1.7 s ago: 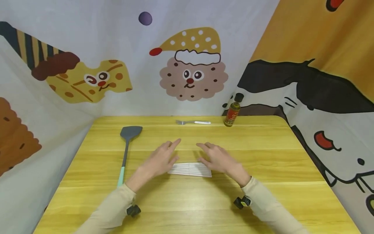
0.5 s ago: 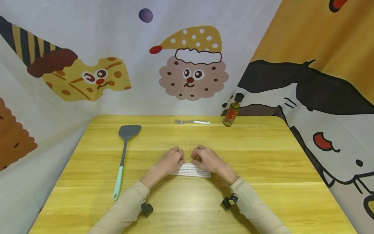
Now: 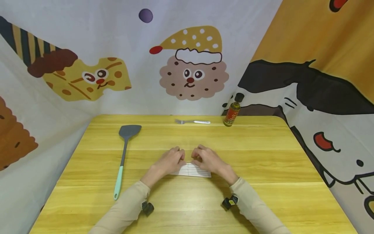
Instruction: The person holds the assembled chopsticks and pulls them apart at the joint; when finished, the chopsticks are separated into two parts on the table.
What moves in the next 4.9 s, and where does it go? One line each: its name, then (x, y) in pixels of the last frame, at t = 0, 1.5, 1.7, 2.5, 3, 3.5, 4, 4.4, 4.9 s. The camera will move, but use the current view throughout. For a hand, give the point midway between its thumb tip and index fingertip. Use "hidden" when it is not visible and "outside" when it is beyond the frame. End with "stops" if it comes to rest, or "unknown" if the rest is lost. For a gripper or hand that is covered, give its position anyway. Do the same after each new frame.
white chopstick tip half: (179, 163) hidden (127, 141) (160, 128) stops
white chopstick handle half: (199, 163) hidden (241, 145) (215, 129) (209, 127) stops

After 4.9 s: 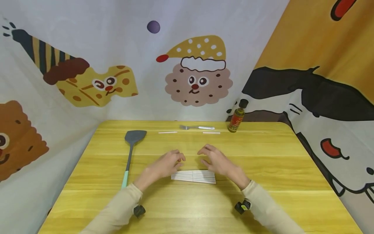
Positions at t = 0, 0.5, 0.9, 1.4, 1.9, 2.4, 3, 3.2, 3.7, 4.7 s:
white chopstick tip half: (182, 172) (182, 172) (183, 171) (183, 169) (182, 163) (181, 162) (148, 145) (155, 141) (157, 138) (166, 137)
white chopstick handle half: (203, 171) (203, 171) (204, 171) (204, 167) (203, 162) (203, 160) (234, 148) (227, 143) (222, 138) (212, 136)
left hand: (185, 164) (188, 171) (189, 171) (189, 170) (186, 164) (183, 164) (148, 146) (155, 141) (158, 139) (166, 137)
right hand: (200, 159) (199, 168) (199, 168) (199, 167) (198, 163) (199, 161) (234, 148) (229, 143) (223, 138) (212, 136)

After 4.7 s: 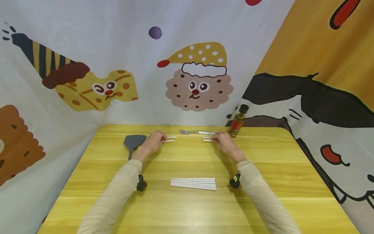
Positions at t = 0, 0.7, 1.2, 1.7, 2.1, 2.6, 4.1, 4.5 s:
white chopstick tip half: (182, 179) (182, 179) (182, 179) (182, 179) (182, 179) (182, 179) (182, 168) hidden
white chopstick handle half: (204, 179) (204, 179) (204, 179) (204, 179) (204, 179) (204, 179) (203, 167) hidden
left hand: (166, 142) (167, 140) (167, 140) (169, 139) (169, 143) (177, 163) (184, 170) unknown
right hand: (212, 141) (212, 140) (212, 140) (211, 140) (208, 148) (206, 165) (200, 169) unknown

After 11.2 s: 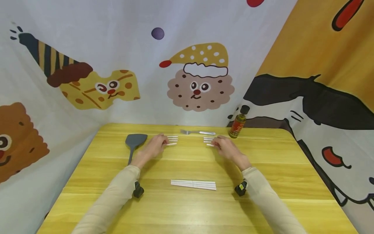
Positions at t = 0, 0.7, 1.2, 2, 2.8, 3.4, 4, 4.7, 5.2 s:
white chopstick tip half: (182, 181) (182, 181) (182, 181) (182, 181) (182, 181) (182, 179) (181, 174) (181, 168) (137, 151)
white chopstick handle half: (204, 183) (204, 183) (204, 183) (204, 183) (204, 183) (204, 179) (204, 174) (203, 168) (246, 152)
left hand: (168, 145) (170, 144) (171, 144) (173, 147) (186, 178) (187, 180) (187, 176) (184, 169) (144, 152)
right hand: (214, 146) (211, 145) (212, 144) (205, 161) (199, 181) (200, 180) (201, 175) (201, 168) (243, 152)

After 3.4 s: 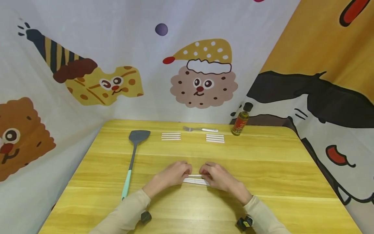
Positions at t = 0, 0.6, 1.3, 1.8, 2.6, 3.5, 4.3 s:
white chopstick tip half: (184, 175) (184, 170) (183, 164) (141, 147) (167, 144) (171, 142) (171, 142)
white chopstick handle half: (206, 175) (206, 171) (205, 165) (248, 149) (218, 146) (215, 144) (215, 144)
left hand: (190, 176) (189, 172) (186, 165) (147, 148) (170, 144) stops
right hand: (202, 176) (203, 171) (204, 165) (246, 150) (218, 146) (215, 144) (214, 146)

